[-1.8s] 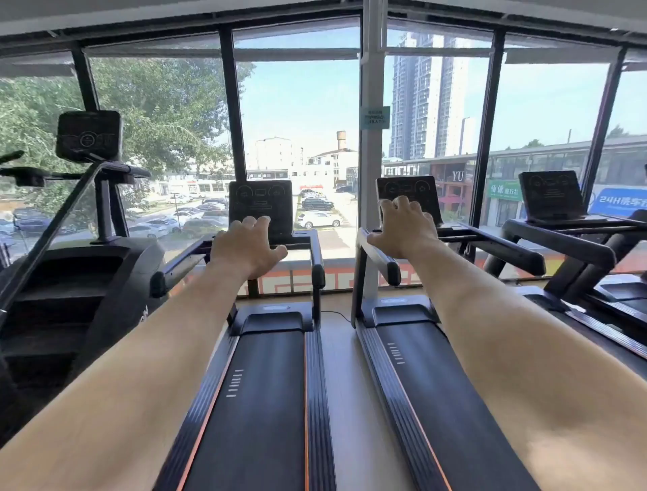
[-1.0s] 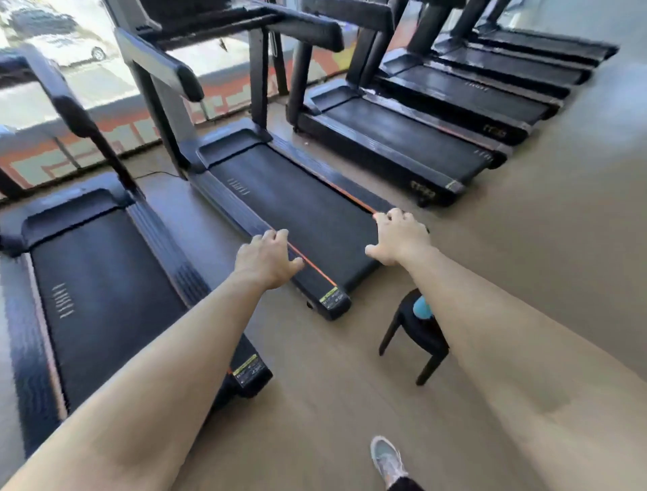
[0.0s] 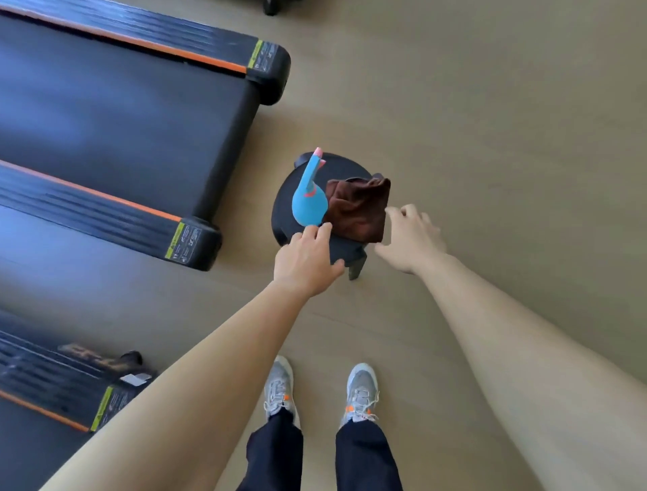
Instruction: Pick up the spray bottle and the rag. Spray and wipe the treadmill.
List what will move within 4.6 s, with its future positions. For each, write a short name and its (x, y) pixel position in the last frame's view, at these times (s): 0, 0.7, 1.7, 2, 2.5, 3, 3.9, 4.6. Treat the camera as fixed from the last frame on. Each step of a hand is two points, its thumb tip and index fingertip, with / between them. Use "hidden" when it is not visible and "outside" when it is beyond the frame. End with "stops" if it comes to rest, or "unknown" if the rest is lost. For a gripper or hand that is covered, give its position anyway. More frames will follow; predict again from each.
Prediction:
blue and pink spray bottle: (309, 198) (309, 198) (309, 198) (316, 203) (315, 212) (255, 234) outside outside
brown rag: (357, 208) (353, 207) (337, 247) (369, 212) (360, 199) (302, 197) hidden hidden
left hand: (342, 256)/(328, 219) (330, 250)/(334, 222) (318, 214)/(294, 200) (330, 192)/(317, 181) (321, 174)/(313, 173) (239, 175)/(218, 174) unknown
right hand: (375, 245)/(389, 215) (363, 229)/(350, 225) (335, 261)/(344, 234) (352, 216)/(374, 211) (344, 198)/(366, 199) (276, 195)/(303, 172) unknown

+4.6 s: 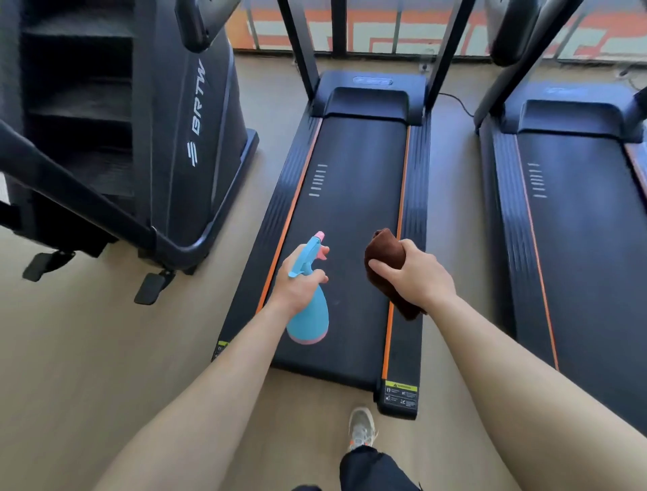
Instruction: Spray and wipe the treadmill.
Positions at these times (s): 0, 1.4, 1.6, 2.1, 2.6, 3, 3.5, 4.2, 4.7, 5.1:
blue and pink spray bottle: (307, 299) (285, 23) (294, 21) (317, 30) (308, 83) (305, 119) (319, 136) (322, 140) stops
brown rag: (390, 269) outside outside (361, 10) (335, 59) (326, 108) (345, 137) (346, 136) (347, 134) (350, 132)
left hand: (325, 274)/(328, 244) (295, 8)/outside (303, 7)/outside (322, 21)/(327, 3) (311, 69)/(313, 62) (306, 108)/(307, 101) (323, 128)/(325, 117) (326, 129)/(329, 122) (329, 131)/(331, 124) (331, 125)/(329, 123)
right hand: (372, 259)/(394, 250) outside outside (351, 3)/(365, 9) (325, 57)/(337, 56) (318, 106)/(328, 105) (339, 134)/(348, 136) (340, 138)/(347, 132) stops

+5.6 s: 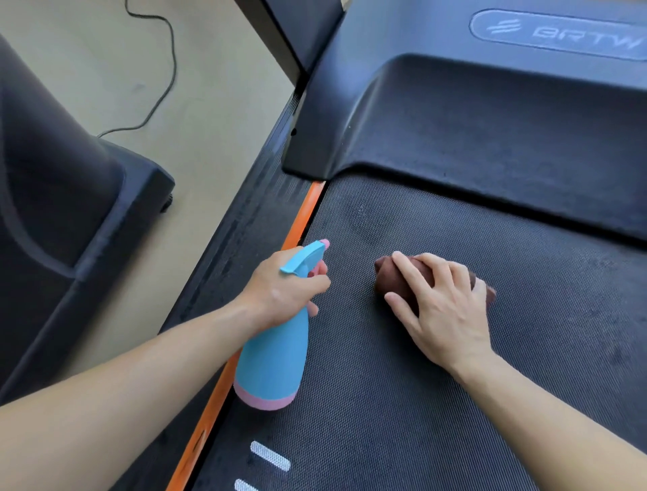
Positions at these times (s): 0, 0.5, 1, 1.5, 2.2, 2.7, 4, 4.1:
blue and pink spray bottle: (278, 336) (264, 301) (268, 297) (261, 301) (257, 315) (260, 350) (249, 310) (245, 309)
brown rag: (423, 280) (393, 203) (388, 204) (381, 194) (362, 285) (400, 302) (349, 235) (340, 274)
left hand: (327, 280)/(325, 278) (296, 238)/(302, 218) (306, 237)/(311, 220) (294, 238)/(299, 215) (295, 255)/(305, 243) (300, 283)/(297, 288) (277, 245)/(284, 216) (275, 244)/(281, 216)
right hand: (390, 294)/(399, 255) (359, 200)/(375, 185) (359, 208)/(368, 185) (354, 195)/(365, 177) (337, 298)/(339, 268) (371, 315)/(381, 282) (324, 239)/(330, 220) (316, 286)/(316, 262)

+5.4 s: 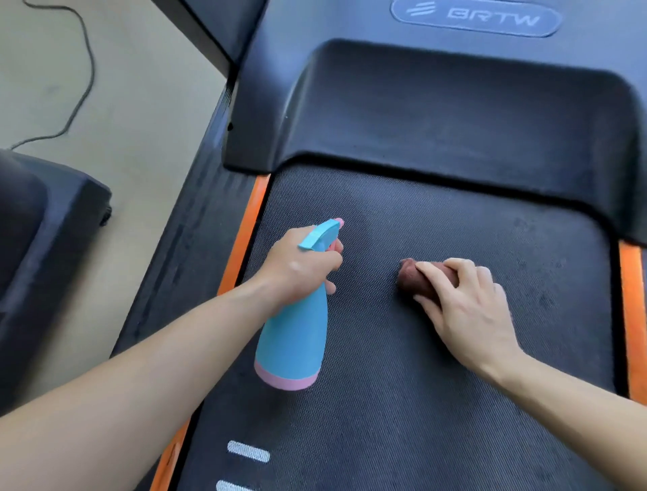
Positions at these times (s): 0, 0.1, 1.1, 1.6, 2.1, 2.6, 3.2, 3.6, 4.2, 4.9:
blue and pink spray bottle: (296, 317) (307, 319) (279, 339) (275, 310) (256, 315) (252, 312) (257, 322) (270, 320) (291, 309) (274, 296)
brown rag: (437, 282) (446, 287) (421, 254) (377, 285) (355, 291) (359, 289) (365, 300) (387, 275) (448, 232) (430, 211)
left hand: (344, 261)/(344, 248) (355, 265)/(356, 251) (328, 279)/(325, 276) (312, 248)/(313, 244) (290, 250)/(295, 240) (285, 248)/(288, 245) (299, 255)/(298, 256) (313, 255)/(312, 255) (330, 245)/(335, 233) (311, 233)/(310, 231)
right hand: (419, 299)/(426, 266) (426, 303)/(435, 270) (398, 259)/(408, 233) (356, 300)/(350, 276) (333, 308)/(327, 283) (335, 300)/(332, 276) (345, 316)/(338, 291) (363, 283)/(362, 259) (427, 222)/(438, 204) (407, 196)/(415, 185)

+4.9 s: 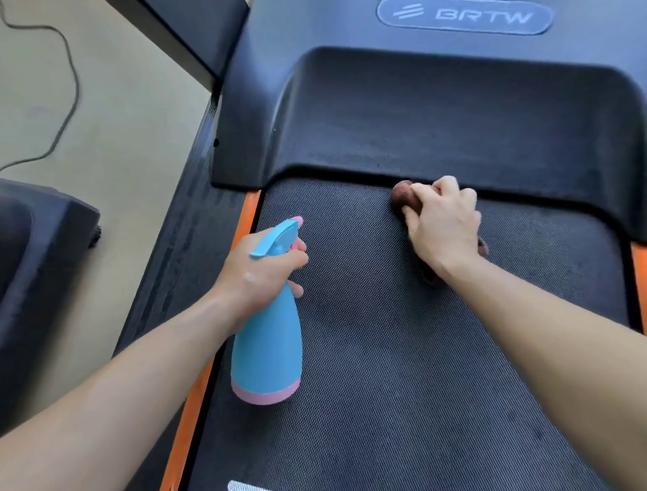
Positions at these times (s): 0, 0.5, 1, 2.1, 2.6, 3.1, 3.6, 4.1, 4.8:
blue and pink spray bottle: (269, 323) (272, 324) (352, 332) (431, 351) (403, 361) (368, 331) (356, 327) (352, 329) (360, 331)
brown rag: (430, 220) (435, 229) (480, 301) (553, 375) (545, 354) (505, 295) (494, 295) (488, 290) (503, 230)
left hand: (305, 252)/(305, 250) (311, 251)/(314, 245) (410, 279)/(404, 277) (527, 310)/(489, 298) (483, 313)/(455, 309) (434, 275)/(423, 273) (415, 268)/(415, 261) (411, 272)/(411, 267) (421, 273)/(417, 265)
right hand: (405, 206)/(413, 193) (411, 216)/(419, 202) (452, 300)/(460, 277) (521, 360)/(548, 343) (512, 339)/(536, 319) (475, 299)/(477, 273) (469, 298)/(473, 275) (460, 290)/(463, 266) (480, 211)/(493, 205)

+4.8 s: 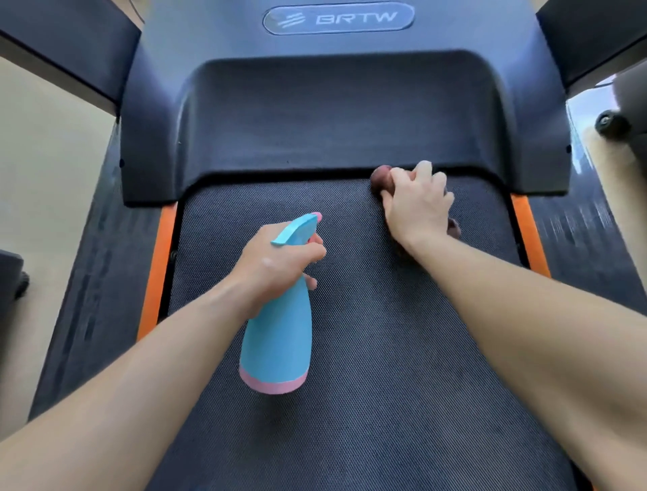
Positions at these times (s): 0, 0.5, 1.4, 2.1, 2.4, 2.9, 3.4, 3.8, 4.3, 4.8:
blue and pink spray bottle: (280, 315) (276, 308) (290, 303) (381, 370) (370, 384) (353, 371) (332, 360) (350, 370) (358, 356) (392, 428)
brown rag: (408, 202) (443, 207) (408, 211) (495, 377) (496, 384) (483, 335) (477, 351) (472, 248) (467, 287) (508, 457)
left hand: (327, 250)/(324, 244) (325, 243)/(321, 237) (341, 239)/(337, 236) (453, 325)/(435, 322) (442, 338)/(424, 339) (430, 324)/(409, 321) (400, 306)/(383, 302) (424, 316)/(404, 309) (429, 304)/(415, 300) (479, 385)/(473, 383)
right hand: (385, 189)/(396, 182) (421, 195)/(432, 190) (386, 209)/(387, 190) (472, 387)/(473, 354) (473, 394)/(475, 358) (463, 341)/(464, 313) (450, 358)/(449, 329) (449, 254)/(461, 235) (442, 293)/(453, 270) (477, 457)/(492, 427)

